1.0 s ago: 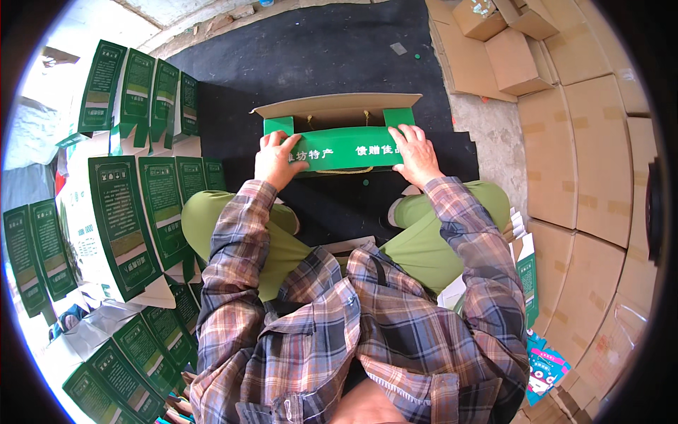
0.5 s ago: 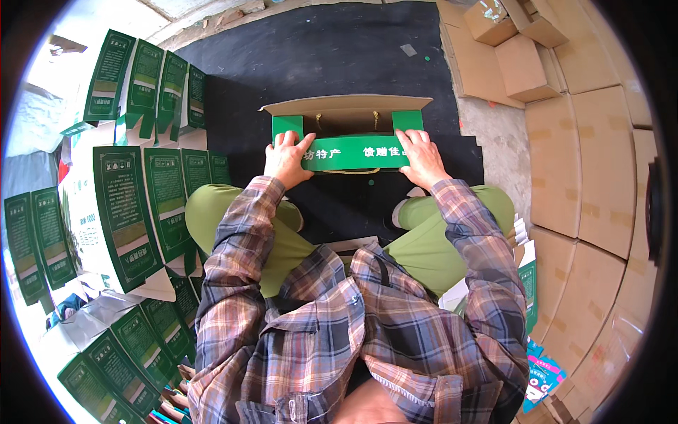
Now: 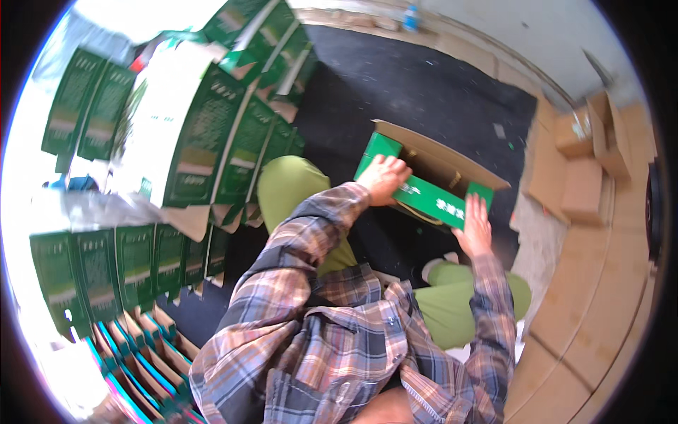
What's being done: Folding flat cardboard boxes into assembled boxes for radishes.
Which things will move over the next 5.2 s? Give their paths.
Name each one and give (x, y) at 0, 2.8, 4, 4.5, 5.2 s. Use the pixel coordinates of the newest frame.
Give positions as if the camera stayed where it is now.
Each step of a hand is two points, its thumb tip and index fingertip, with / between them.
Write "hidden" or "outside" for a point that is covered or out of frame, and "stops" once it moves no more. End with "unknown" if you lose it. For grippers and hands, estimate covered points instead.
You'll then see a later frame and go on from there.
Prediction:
green and white radish box: (426, 182) (148, 109) stops
green and white radish box: hidden (462, 390) (499, 377) (538, 218) (455, 172)
left hand: (394, 197)/(410, 168) (383, 185)/(393, 173) (382, 191)/(392, 178) (389, 151)/(391, 129) (356, 102)/(360, 99)
right hand: (457, 228)/(472, 193) (424, 353)/(424, 352) (510, 360)/(504, 355) (556, 307)/(551, 291) (553, 217)/(532, 213)

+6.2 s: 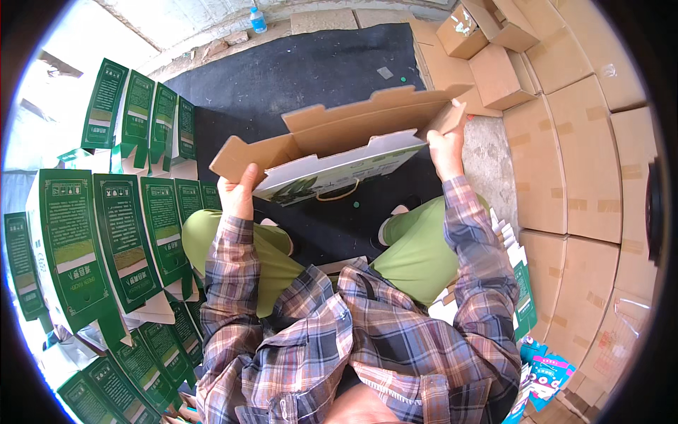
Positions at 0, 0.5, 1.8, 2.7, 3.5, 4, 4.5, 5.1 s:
green and white radish box: (339, 151) (323, 142) (319, 157) (320, 152) (320, 154) (328, 160) (329, 133) (336, 151)
left hand: (252, 163)/(249, 155) (210, 154)/(204, 150) (255, 160)/(254, 146) (287, 173)/(280, 144) (297, 188)/(289, 159) (238, 149)/(256, 149) (230, 147)/(247, 148) (257, 162)/(260, 164)
right hand: (434, 129)/(455, 98) (427, 139)/(431, 112) (394, 160)/(388, 140) (380, 170)/(379, 133) (382, 170)/(378, 150) (404, 141)/(398, 154) (431, 124)/(419, 133) (413, 158)/(406, 158)

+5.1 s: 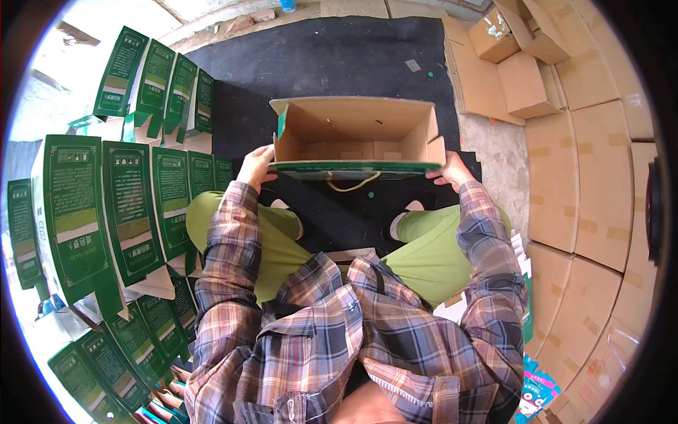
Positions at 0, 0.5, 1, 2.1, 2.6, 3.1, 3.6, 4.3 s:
green and white radish box: (357, 138) (357, 139) (354, 148) (355, 141) (356, 144) (354, 139) (343, 130) (19, 236)
left hand: (275, 141)/(278, 144) (294, 153)/(278, 126) (308, 172)/(286, 129) (313, 170)/(316, 133) (314, 170)/(320, 133) (330, 170)/(331, 136) (332, 155)/(307, 127) unknown
right hand: (433, 154)/(427, 153) (430, 151)/(432, 147) (418, 149)/(423, 136) (413, 164)/(404, 131) (412, 169)/(405, 135) (409, 169)/(405, 130) (443, 139)/(446, 119) (431, 136)/(430, 116)

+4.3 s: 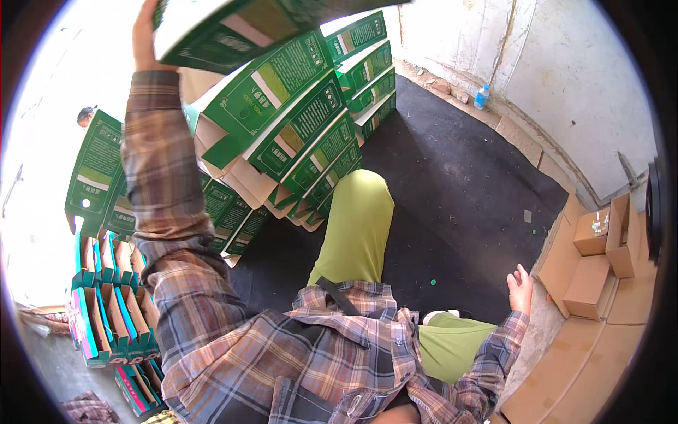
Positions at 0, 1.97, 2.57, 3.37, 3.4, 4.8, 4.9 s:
green and white radish box: (249, 23) (340, 32) stops
green and white radish box: hidden outside outside (542, 329) (543, 313) (501, 240) (500, 245)
left hand: (160, 1)/outside (492, 378)/(505, 389) (495, 313)/(517, 311) (442, 206)/(451, 194) (444, 200)/(452, 184) (430, 199)/(432, 192) (432, 194)/(434, 187)
right hand: (511, 274)/(520, 261) (384, 409)/(380, 408) outside/(387, 417) (523, 399)/(523, 384) (529, 392)/(527, 376) (524, 264)/(555, 273) (528, 273)/(557, 274)

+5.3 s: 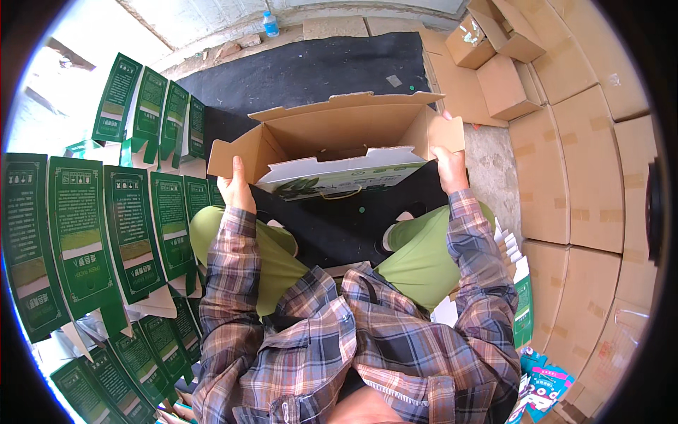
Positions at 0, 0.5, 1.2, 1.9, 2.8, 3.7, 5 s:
green and white radish box: (341, 146) (342, 149) (344, 162) (337, 156) (341, 154) (341, 138) (341, 162)
left hand: (235, 154)/(233, 148) (236, 153)/(212, 126) (285, 169)/(292, 157) (255, 192)/(242, 145) (314, 187)/(309, 158) (236, 149)/(248, 143) (270, 173)/(260, 157)
right hand: (438, 147)/(445, 111) (437, 151)/(445, 120) (437, 158)/(440, 140) (413, 156)/(410, 144) (399, 177)/(397, 151) (441, 134)/(429, 138) (364, 186)/(364, 163)

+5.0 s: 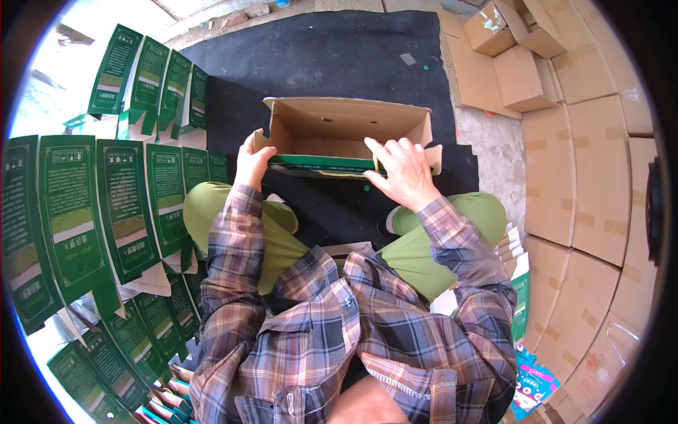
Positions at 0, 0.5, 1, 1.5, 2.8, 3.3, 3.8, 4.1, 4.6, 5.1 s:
green and white radish box: (350, 138) (350, 140) (350, 141) (347, 139) (346, 137) (346, 135) (328, 80) (225, 107) (143, 369) (224, 318)
left hand: (273, 146)/(264, 128) (273, 156)/(267, 119) (283, 162)/(281, 118) (295, 157)/(285, 124) (309, 169)/(311, 126) (328, 172)/(328, 138) (325, 142)/(281, 104) (225, 240)/(161, 191) (189, 423)/(171, 406) (239, 358)/(240, 343)
right hand: (374, 165)/(375, 140) (438, 143)/(454, 118) (419, 158)/(423, 138) (411, 138)/(413, 132) (401, 172)/(395, 135) (404, 167)/(404, 130) (466, 102)/(465, 91) (441, 98)/(438, 85) (412, 89)/(408, 77) (411, 99)/(408, 88)

